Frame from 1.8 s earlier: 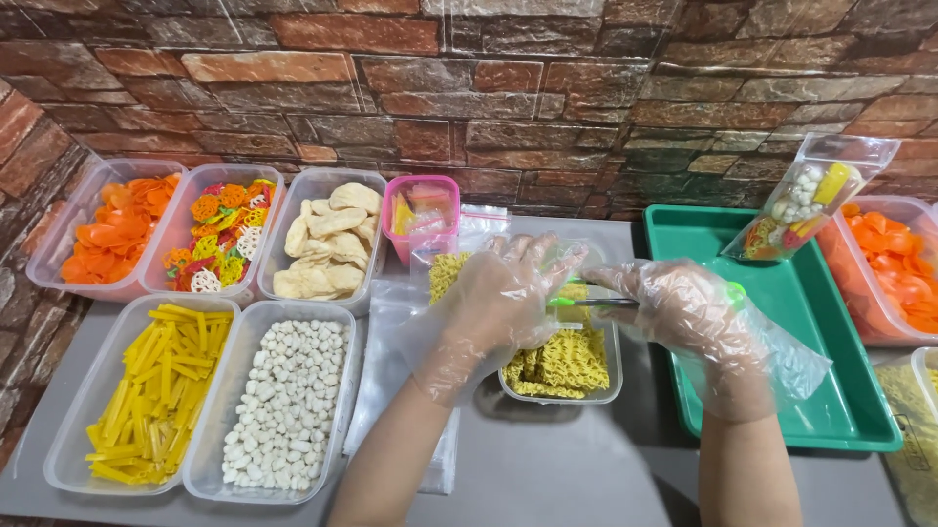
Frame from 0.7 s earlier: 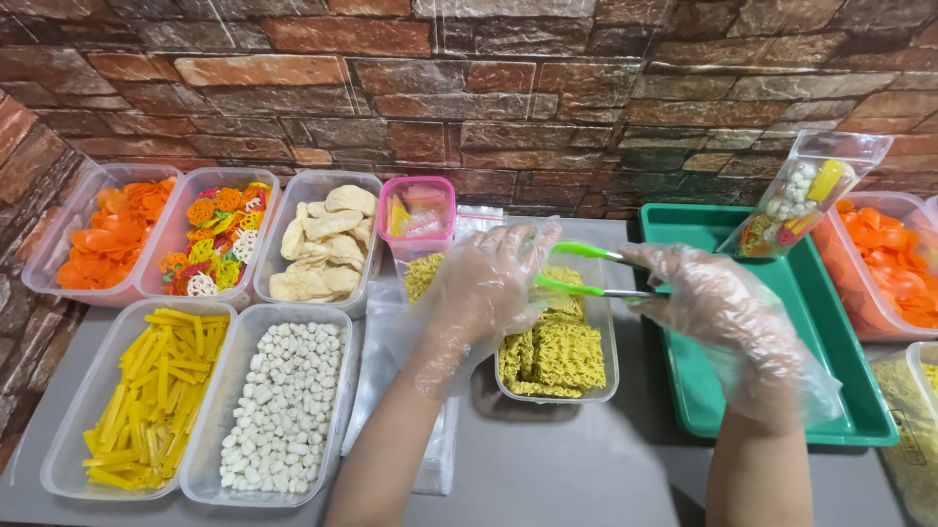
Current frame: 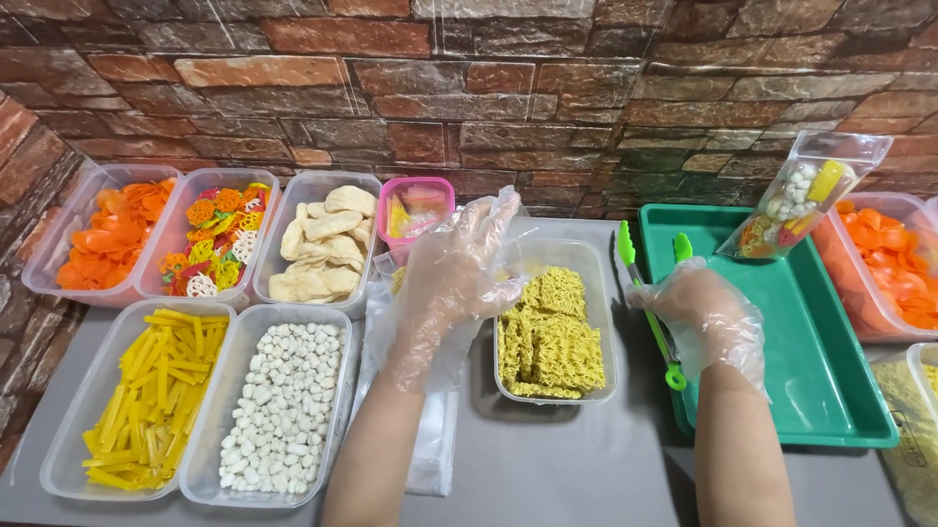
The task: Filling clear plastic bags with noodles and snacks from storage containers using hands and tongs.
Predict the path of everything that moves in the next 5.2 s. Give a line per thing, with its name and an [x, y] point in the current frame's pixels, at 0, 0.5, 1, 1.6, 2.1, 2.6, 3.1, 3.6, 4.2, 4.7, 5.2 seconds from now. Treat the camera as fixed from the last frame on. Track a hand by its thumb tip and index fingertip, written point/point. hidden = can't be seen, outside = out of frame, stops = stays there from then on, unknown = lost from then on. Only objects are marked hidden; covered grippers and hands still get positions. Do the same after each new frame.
green-tipped metal tongs: [654, 315] [680, 246] stops
clear zip bag with a noodle block: [476, 252] [464, 238] [505, 306] [574, 229] [574, 230] [568, 231] [663, 175] [653, 179] [670, 171] [641, 180] [628, 188]
left hand: [511, 283]/[513, 200] [505, 271]/[436, 174] [439, 249]/[496, 180] [465, 250]/[501, 213] [476, 258]/[501, 224] [487, 254]/[502, 224] [496, 235]/[504, 212] [531, 230]/[532, 211] [548, 261]/[547, 246] [509, 281]/[549, 250] [514, 272]/[535, 244]
right hand: [620, 295]/[688, 283] [639, 268]/[680, 250] [545, 305]/[530, 295] [584, 263]/[600, 264] [585, 267]/[599, 268] [579, 270]/[588, 266] [661, 221]/[662, 230] [636, 223]/[637, 238] [665, 221]/[664, 231] [634, 223]/[635, 238] [627, 220]/[633, 234]

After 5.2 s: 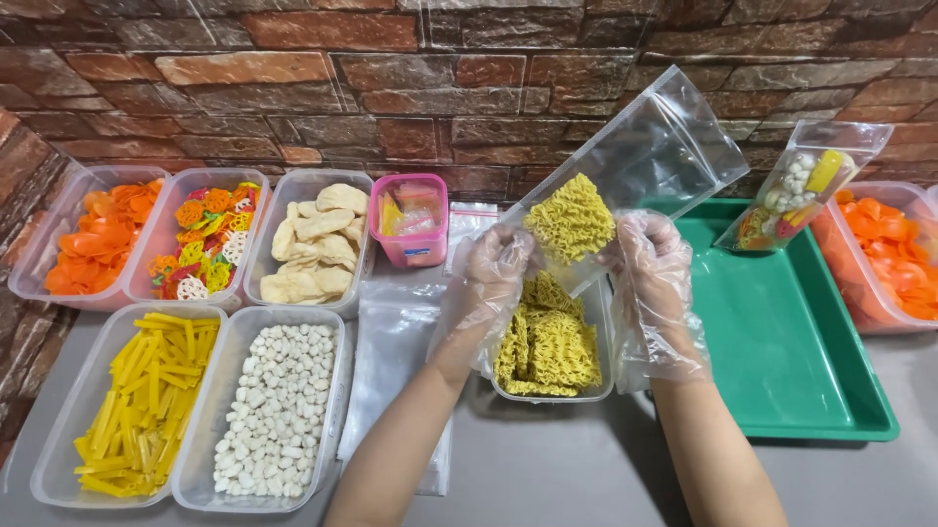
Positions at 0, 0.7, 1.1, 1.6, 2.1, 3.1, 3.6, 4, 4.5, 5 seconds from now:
clear zip bag with a noodle block: [623, 183] [619, 184] [619, 183] [620, 181] [629, 178] [547, 244] [556, 246] [545, 238] [513, 216] [496, 183]
left hand: [509, 270]/[530, 241] [463, 236]/[530, 256] [457, 248]/[523, 264] [462, 238]/[521, 250] [453, 266]/[505, 273] [514, 237]/[525, 239] [508, 254]/[526, 240] [470, 254]/[514, 243] [504, 241]/[537, 233] [470, 234]/[505, 222]
right hand: [623, 216]/[629, 230] [624, 219]/[632, 231] [621, 219]/[627, 232] [620, 222]/[622, 239] [630, 219]/[633, 235] [571, 262]/[579, 276] [559, 271]/[570, 271] [559, 266]/[561, 264] [641, 214]/[620, 216] [550, 268]/[556, 261]

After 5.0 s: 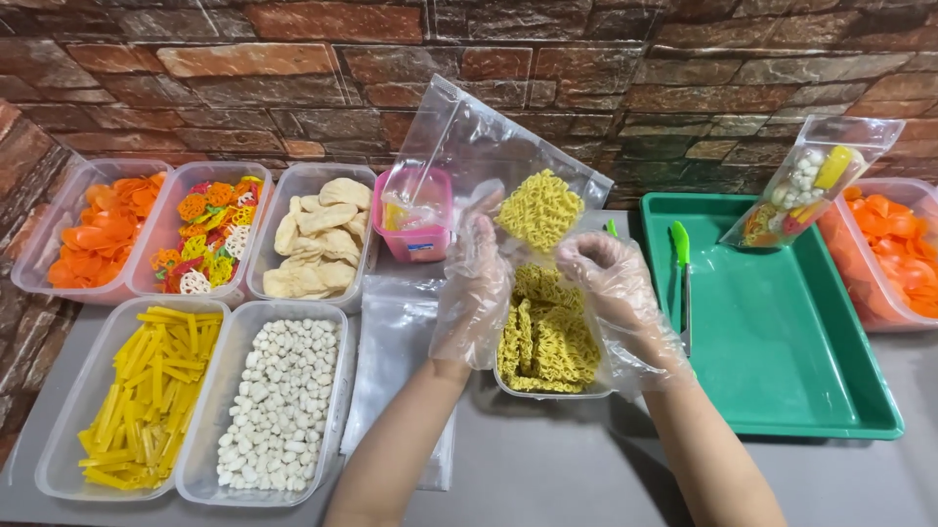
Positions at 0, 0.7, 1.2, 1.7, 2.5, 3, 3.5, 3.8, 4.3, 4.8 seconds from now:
clear zip bag with a noodle block: [498, 176] [504, 181] [509, 183] [499, 198] [491, 201] [506, 201] [511, 210] [520, 216] [529, 225] [573, 209]
left hand: [472, 226]/[507, 214] [477, 255]/[519, 221] [463, 278]/[523, 236] [491, 258]/[505, 235] [491, 221]/[496, 198] [504, 260]/[494, 204] [497, 245]/[493, 217] [493, 237]/[490, 212] [491, 233]/[490, 211] [478, 247]/[481, 230]
right hand: [553, 262]/[558, 255] [559, 258]/[563, 256] [575, 236]/[578, 254] [580, 243]/[583, 244] [549, 255]/[554, 256] [552, 258]/[563, 264] [580, 235]/[593, 215] [568, 262]/[574, 257] [564, 269]/[570, 271] [588, 241]/[588, 242]

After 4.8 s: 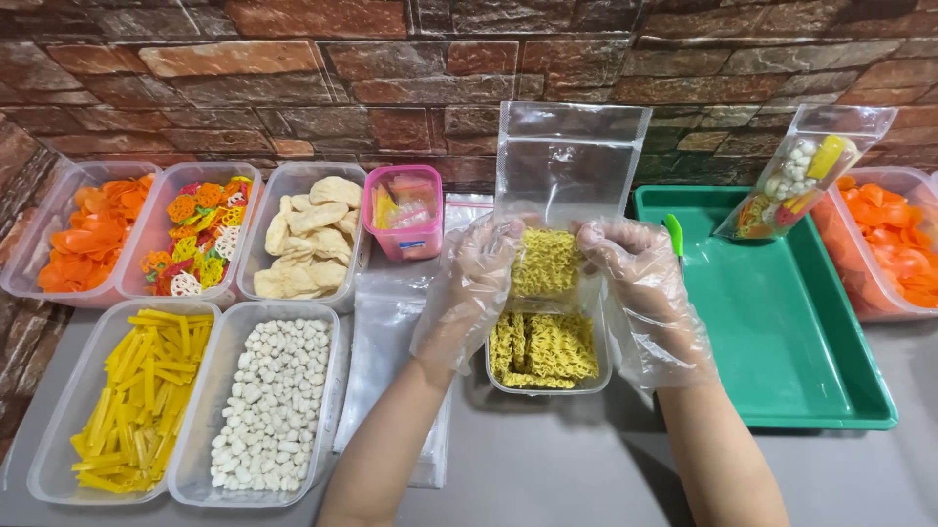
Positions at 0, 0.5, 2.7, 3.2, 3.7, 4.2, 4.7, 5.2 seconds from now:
clear zip bag with a noodle block: [561, 205] [604, 113] [545, 178] stops
clear container of dried noodle blocks: [547, 334] [547, 334] [534, 284] [346, 242] outside outside outside outside
left hand: [468, 245]/[471, 227] [464, 218]/[470, 206] [472, 231]/[468, 248] [337, 170]/[347, 185] outside outside outside outside
right hand: [575, 236]/[577, 237] [611, 148]/[603, 138] [626, 261]/[612, 245] [574, 314]/[557, 316] [562, 337]/[548, 338] stops

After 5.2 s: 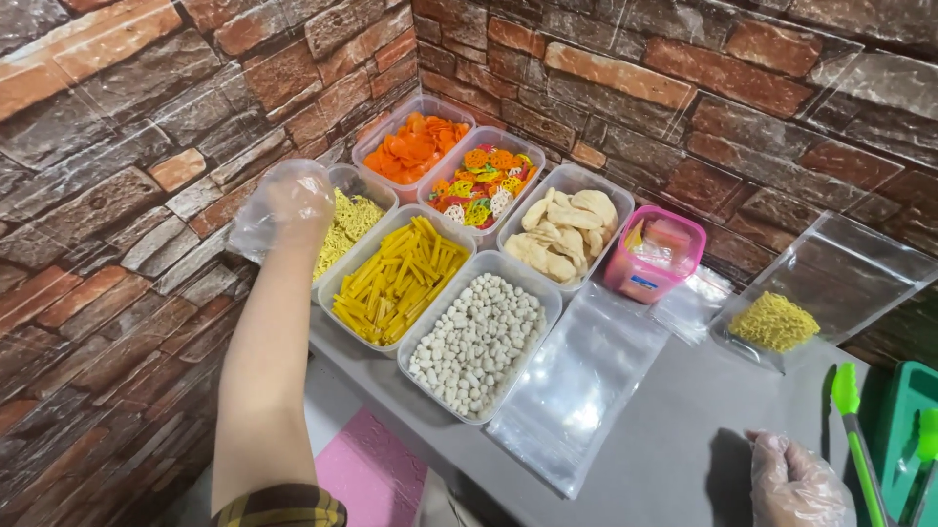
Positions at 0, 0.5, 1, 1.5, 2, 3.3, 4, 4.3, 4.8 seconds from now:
clear container of dried noodle blocks: [344, 222] [299, 231] [296, 228] [314, 228] stops
clear container of orange crackers: [413, 145] [413, 145] [413, 145] [413, 145] [417, 137] [414, 113] [518, 112] [624, 159] [811, 301]
left hand: [317, 183]/[299, 184] [388, 204]/[389, 225] [399, 186]/[388, 217] [380, 179]/[366, 177] [359, 122]/[354, 128] [347, 124]/[365, 120] [464, 168]/[448, 119] [552, 205]/[541, 150] [713, 340]/[717, 278]
right hand: [768, 444]/[750, 441] [762, 441]/[744, 438] [756, 439]/[741, 437] [755, 438]/[742, 437] [752, 437]/[740, 440] [747, 438]/[737, 441] [746, 439]/[743, 441] [757, 441]/[745, 444] [836, 449]/[809, 441]

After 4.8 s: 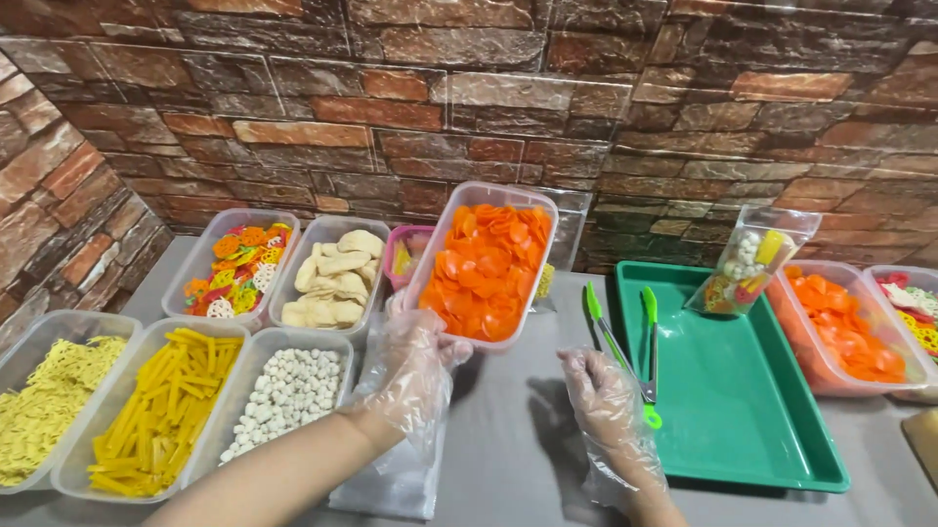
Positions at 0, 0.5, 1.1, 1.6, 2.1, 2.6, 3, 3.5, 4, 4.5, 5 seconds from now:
clear zip bag with a noodle block: [564, 237] [564, 237] [564, 237] [564, 237] [564, 237] [548, 241] [555, 225] [549, 217] [560, 281] [531, 301] [524, 310]
clear container of orange crackers: [485, 268] [531, 338] [531, 369] stops
left hand: [438, 330]/[432, 276] [490, 387]/[476, 355] [480, 356]/[477, 368] [479, 308]/[479, 314] [514, 284]/[493, 282] [545, 229]/[506, 199] [581, 234]/[525, 179] [591, 234]/[546, 149] [568, 298]/[582, 261] [523, 358]/[546, 263] [518, 372]/[535, 281]
right hand: [573, 361]/[562, 363] [570, 359]/[567, 313] [581, 366]/[576, 342] [585, 367]/[583, 337] [596, 340]/[605, 310] [574, 247]/[571, 251] [581, 234]/[569, 231] [566, 252]/[560, 257] [557, 305]/[546, 296] [563, 316]/[552, 311] [572, 313]/[564, 310]

